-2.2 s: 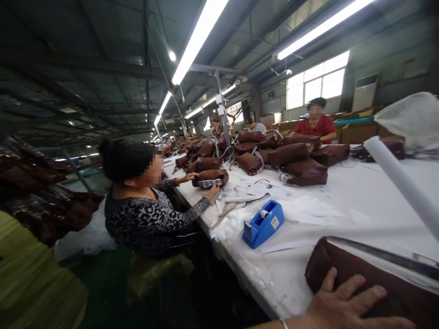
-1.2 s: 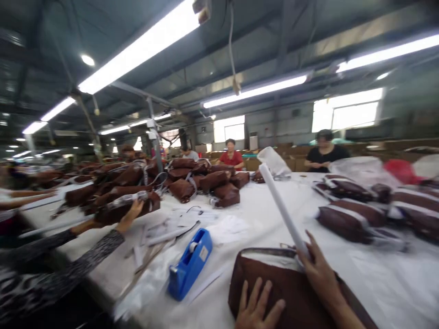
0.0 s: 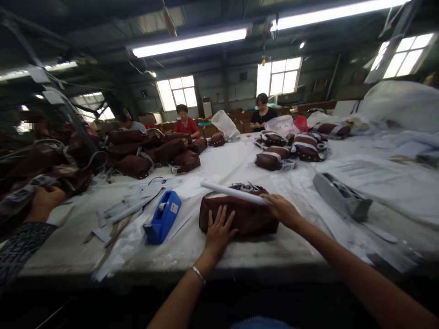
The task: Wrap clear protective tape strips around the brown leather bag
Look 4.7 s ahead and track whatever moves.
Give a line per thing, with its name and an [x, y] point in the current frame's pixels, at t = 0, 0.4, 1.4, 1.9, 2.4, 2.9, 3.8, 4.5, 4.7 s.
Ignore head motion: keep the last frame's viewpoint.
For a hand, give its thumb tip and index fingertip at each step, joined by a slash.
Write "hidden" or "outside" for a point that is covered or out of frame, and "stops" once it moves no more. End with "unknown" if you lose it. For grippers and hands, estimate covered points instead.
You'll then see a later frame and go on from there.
brown leather bag: [239, 214] [240, 212] [243, 211] [241, 212] [240, 212] [236, 211] [244, 205] [232, 195] [232, 209]
white foam roll: [237, 194] [267, 260] hidden hidden hidden hidden [277, 210] [268, 234] [265, 240]
left hand: [235, 229]/[235, 213] [235, 229]/[235, 212] [230, 237]/[241, 225] unknown
right hand: [267, 203]/[260, 197] [306, 241]/[297, 234] [273, 233]/[257, 225] unknown

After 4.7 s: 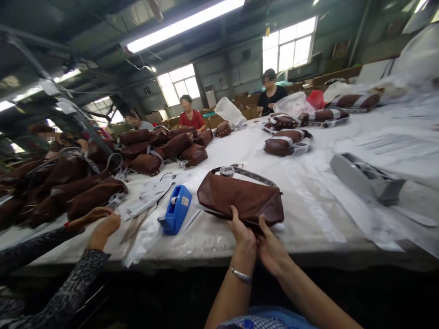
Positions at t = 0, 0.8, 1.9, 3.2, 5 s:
brown leather bag: [240, 198] [238, 204] [221, 185] [219, 178] hidden
white foam roll: [276, 228] [285, 218] [231, 181] [224, 173] hidden
clear protective strip: [321, 215] [321, 215] [285, 204] [264, 223] hidden
left hand: [232, 205]/[231, 204] [243, 224]/[254, 211] [217, 201]/[212, 185] [213, 196]/[206, 181] unknown
right hand: [259, 213]/[249, 217] [265, 213]/[263, 213] [289, 221]/[284, 223] [250, 189]/[246, 182] [247, 180]/[248, 182]

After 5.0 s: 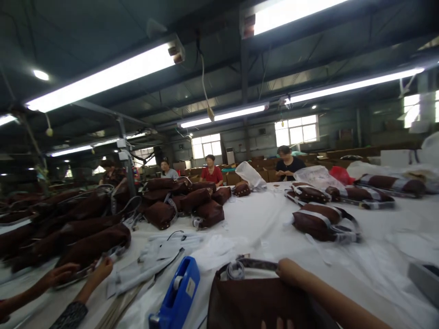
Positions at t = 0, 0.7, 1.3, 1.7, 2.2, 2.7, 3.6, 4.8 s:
clear protective strip: hidden outside [296, 262] [300, 305] [297, 310] [304, 328] [305, 324] [299, 319]
right hand: [278, 273]/[279, 277] [265, 270]/[273, 271] [288, 271]/[285, 254] outside/[304, 326] outside outside outside outside

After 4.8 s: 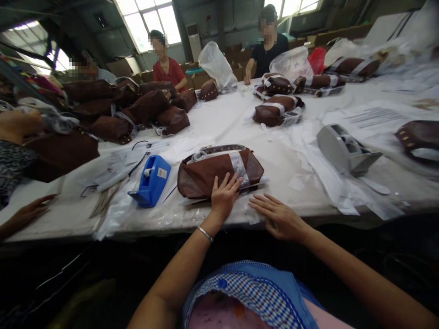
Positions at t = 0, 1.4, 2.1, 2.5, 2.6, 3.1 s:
right hand: [271, 222]/[250, 206] [245, 175]/[239, 177] [247, 184]/[243, 179] [241, 171]/[239, 165] stops

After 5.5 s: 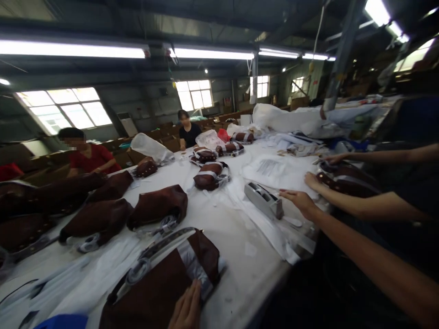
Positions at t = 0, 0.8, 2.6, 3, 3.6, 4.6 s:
brown leather bag: [161, 283] [159, 297] [165, 292] [162, 291] [158, 291] [152, 284]
white foam roll: [221, 265] [223, 265] hidden hidden [210, 251] [183, 272]
clear protective strip: [195, 269] [195, 269] [189, 261] [187, 262] [183, 262] [178, 249]
left hand: [190, 303]/[203, 285] [189, 308]/[199, 283] outside/[173, 311] unknown
right hand: [280, 194]/[279, 196] [291, 212]/[288, 212] [191, 275]/[178, 265] [193, 327]/outside outside [241, 288]/[238, 290]

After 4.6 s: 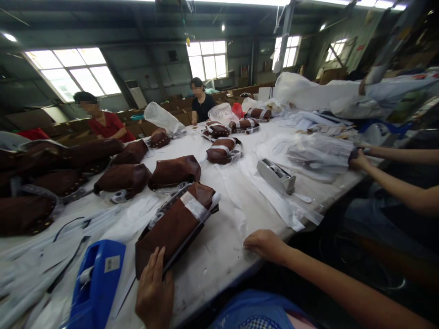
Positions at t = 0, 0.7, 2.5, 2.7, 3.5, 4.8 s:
brown leather bag: [175, 228] [158, 221] hidden hidden [209, 225] [220, 222]
white foam roll: [199, 224] [156, 236] hidden hidden hidden hidden
clear protective strip: [195, 207] [166, 197] hidden hidden [237, 217] [236, 212]
clear protective strip: [237, 208] [217, 204] hidden hidden [169, 225] [188, 269]
left hand: [166, 267]/[161, 248] [147, 261]/[129, 252] unknown
right hand: [248, 241]/[244, 243] [224, 230]/[221, 222] [187, 211]/[194, 205] [191, 212]/[195, 207] [177, 208]/[179, 205] [225, 256]/[214, 262]

